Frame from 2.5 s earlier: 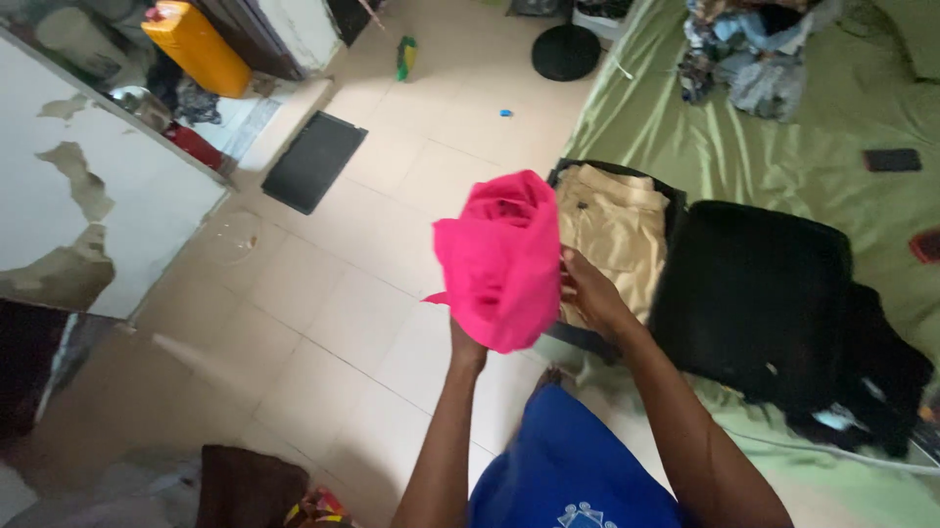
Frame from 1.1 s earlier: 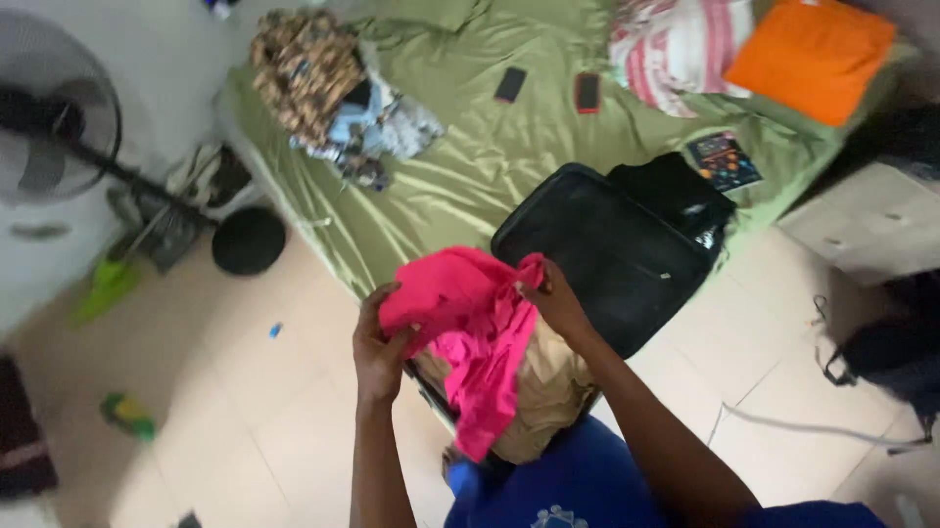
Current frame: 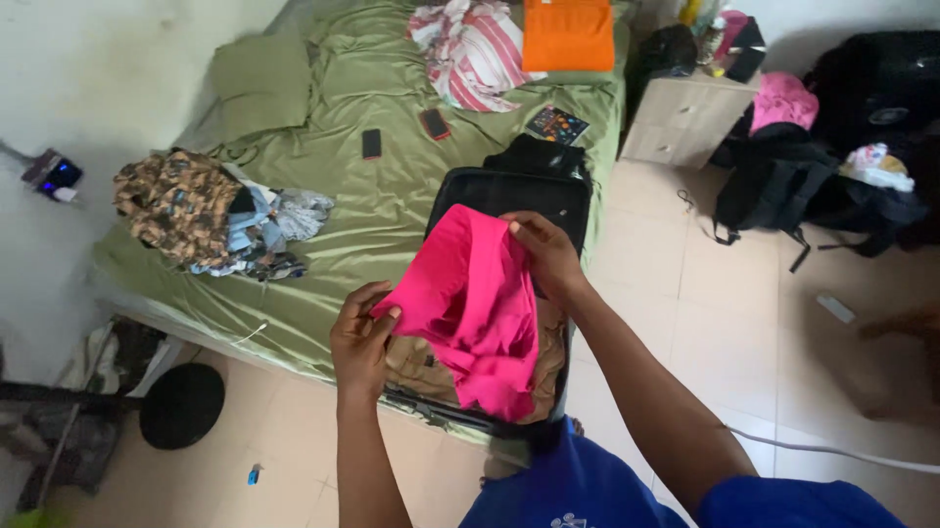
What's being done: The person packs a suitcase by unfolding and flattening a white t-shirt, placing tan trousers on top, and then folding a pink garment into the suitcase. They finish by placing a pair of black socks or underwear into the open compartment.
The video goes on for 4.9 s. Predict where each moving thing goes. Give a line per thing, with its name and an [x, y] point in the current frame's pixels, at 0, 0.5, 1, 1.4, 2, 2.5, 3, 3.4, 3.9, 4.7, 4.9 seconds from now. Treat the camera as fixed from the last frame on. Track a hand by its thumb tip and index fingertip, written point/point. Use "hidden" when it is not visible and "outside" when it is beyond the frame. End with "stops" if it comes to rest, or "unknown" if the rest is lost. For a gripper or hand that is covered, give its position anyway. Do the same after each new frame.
bright pink shirt: [473, 304] [483, 318] [514, 293] [511, 305] [436, 174] [437, 124] [426, 158] [474, 145] [480, 222] [376, 227] [374, 222]
left hand: [399, 311]/[385, 283] [423, 289]/[414, 271] [473, 284]/[475, 259] [484, 286]/[487, 276] [380, 272]/[377, 259] [363, 274]/[357, 252] [434, 220]/[411, 196] [486, 267]/[481, 238] [423, 194]/[393, 136] [247, 178]/[237, 155] [230, 186]/[240, 172]
right hand: [514, 225]/[505, 218] [474, 296]/[465, 262] [531, 234]/[518, 241] [524, 253]/[520, 247] [434, 89]/[422, 85] [470, 58]/[459, 39] [424, 109]/[436, 47] [490, 91]/[506, 27] [491, 178]/[460, 143] [513, 210]/[509, 202] [527, 189]/[521, 182]

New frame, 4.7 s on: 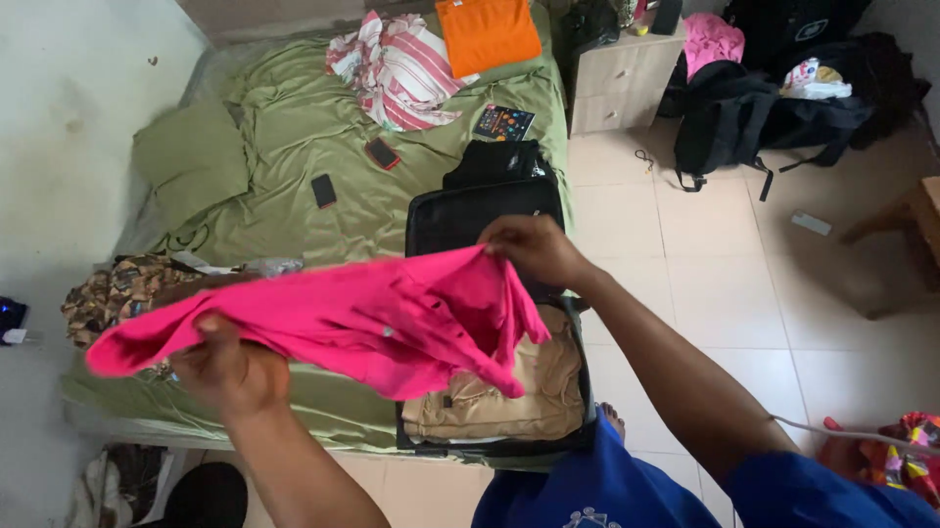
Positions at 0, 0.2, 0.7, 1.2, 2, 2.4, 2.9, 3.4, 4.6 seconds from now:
bright pink shirt: [360, 315] [358, 316] [323, 350] [259, 388] [324, 324] [343, 331] [332, 312] [354, 303] [474, 212]
left hand: [208, 318]/[190, 293] [193, 340]/[199, 317] [192, 304]/[213, 293] [99, 329]/[115, 333] [206, 336]/[200, 282] [190, 304]/[173, 294] [180, 280]/[152, 267] [251, 251]/[208, 237] [405, 334]/[399, 320]
right hand: [491, 248]/[485, 242] [500, 227]/[493, 222] [482, 372]/[448, 326] [475, 386]/[458, 392] [434, 368]/[447, 312] [481, 273]/[480, 267] [499, 301]/[493, 278] [485, 359]/[477, 348] [467, 209]/[475, 186]

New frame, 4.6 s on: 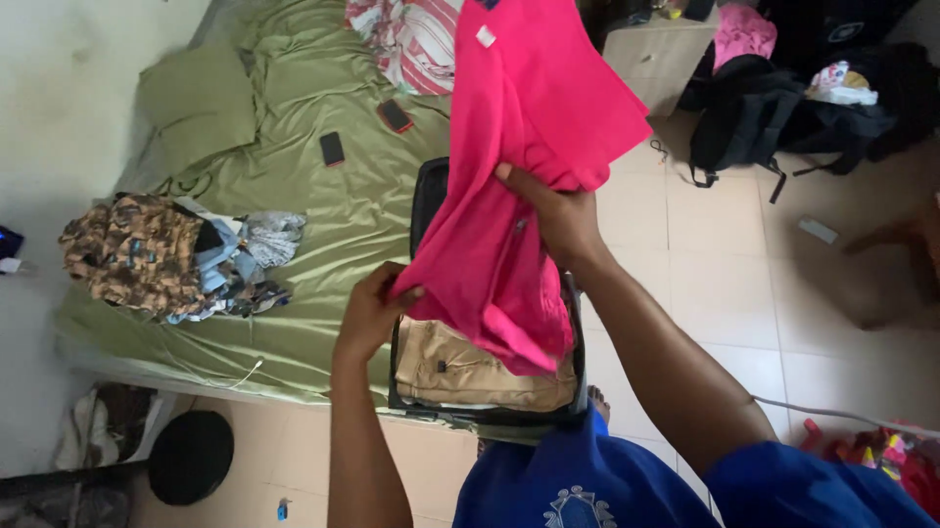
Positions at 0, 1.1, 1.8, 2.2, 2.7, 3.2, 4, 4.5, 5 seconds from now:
bright pink shirt: [507, 176] [486, 193] [490, 183] [458, 237] [447, 258] [421, 248] [409, 241] [347, 225] [426, 222]
left hand: [421, 296]/[415, 281] [430, 331]/[426, 281] [363, 320]/[352, 290] [411, 269]/[375, 211] [371, 249]/[350, 228] [443, 275]/[401, 233] [403, 262]/[370, 222] [322, 253]/[238, 227] [421, 249]/[378, 211]
right hand: [506, 170]/[514, 147] [526, 223]/[519, 184] [538, 211]/[537, 178] [496, 267]/[483, 219] [493, 220]/[489, 199] [431, 205]/[445, 186] [408, 314]/[435, 245] [381, 326]/[406, 238] [431, 311]/[430, 254]

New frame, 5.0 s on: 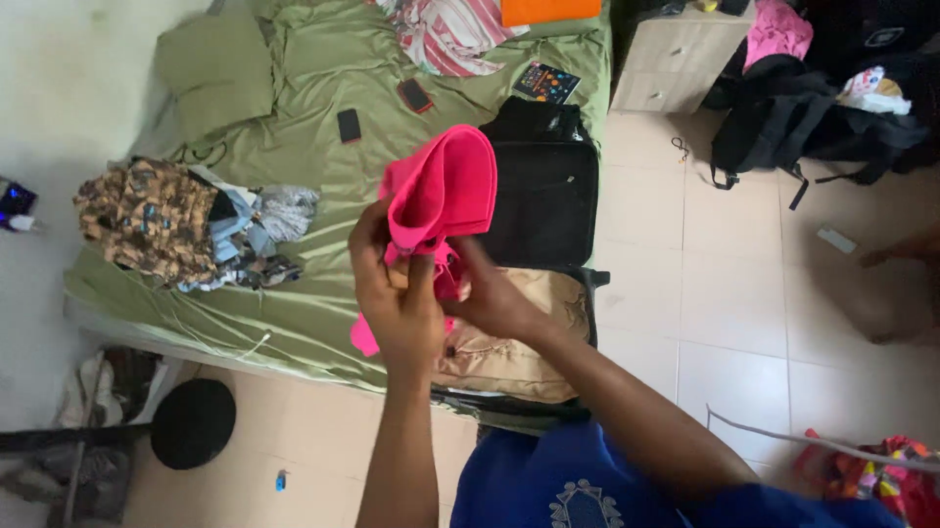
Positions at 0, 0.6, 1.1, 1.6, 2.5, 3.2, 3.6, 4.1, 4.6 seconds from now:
bright pink shirt: [433, 213] [479, 249] [523, 223] [500, 218] [459, 239] [475, 275] [442, 283] [456, 271] [471, 288]
left hand: [428, 242]/[385, 202] [432, 275]/[403, 218] [421, 273]/[421, 249] [360, 258]/[366, 236] [359, 229]/[357, 213] [450, 271]/[453, 246] [414, 281]/[432, 261] [366, 268]/[372, 250] [381, 271]/[391, 252]
right hand: [435, 302]/[436, 244] [500, 234]/[494, 221] [557, 193]/[549, 170] [564, 202]/[562, 175] [514, 221]/[508, 205] [473, 265]/[465, 229] [490, 263]/[493, 227] [565, 202]/[555, 195] [532, 271]/[526, 222]

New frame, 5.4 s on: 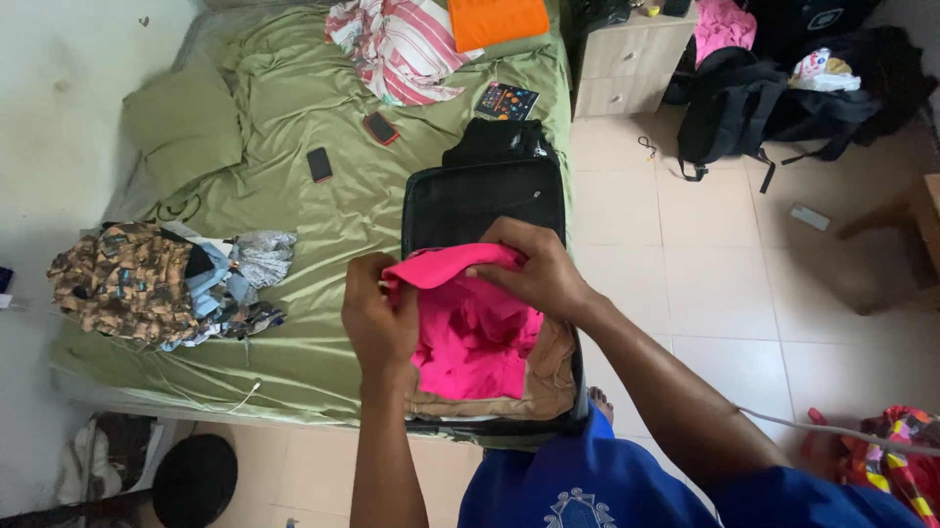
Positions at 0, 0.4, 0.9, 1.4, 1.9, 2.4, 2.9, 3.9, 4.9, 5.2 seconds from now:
bright pink shirt: [467, 323] [469, 322] [441, 311] [449, 311] [311, 286] [336, 273] [357, 272] [332, 302] [372, 270] [374, 282]
left hand: [414, 273]/[398, 261] [452, 279]/[426, 244] [409, 269]/[386, 251] [430, 292]/[406, 245] [175, 269]/[105, 296] [245, 213]/[188, 232] [286, 217]/[239, 237] [241, 247]/[190, 270] [182, 235]/[152, 244] [144, 275]/[128, 278]
right hand: [474, 272]/[484, 252] [470, 274]/[483, 259] [458, 322]/[462, 280] [463, 314]/[460, 276] [522, 234]/[527, 218] [523, 277]/[532, 269] [456, 315]/[457, 289] [455, 317]/[447, 310] [573, 240]/[564, 241] [581, 247]/[567, 242]

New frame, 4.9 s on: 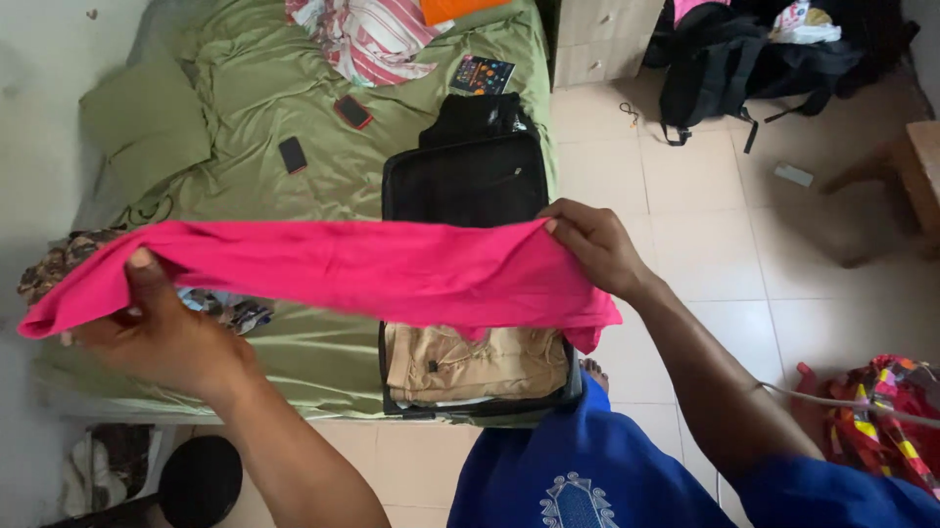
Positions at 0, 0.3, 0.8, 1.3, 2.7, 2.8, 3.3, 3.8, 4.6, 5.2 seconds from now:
bright pink shirt: [345, 271] [347, 285] [315, 300] [476, 299] [495, 292] [498, 288] [508, 286] [487, 315] [491, 317] [504, 349]
left hand: [134, 251]/[103, 262] [96, 298]/[81, 301] [152, 320]/[133, 281] [622, 247]/[590, 177] [415, 350]/[410, 338] [412, 352]/[408, 340] [480, 361]/[464, 332] [453, 322]/[473, 315] [450, 325]/[472, 316] [435, 328]/[462, 324]
right hand: [553, 225]/[544, 225] [560, 232]/[547, 227] [492, 280]/[481, 267] [460, 371]/[452, 354] [486, 295]/[481, 272] [489, 292]/[484, 269] [495, 293]/[490, 267] [478, 326]/[473, 295] [487, 339]/[478, 313] [510, 303]/[494, 303]

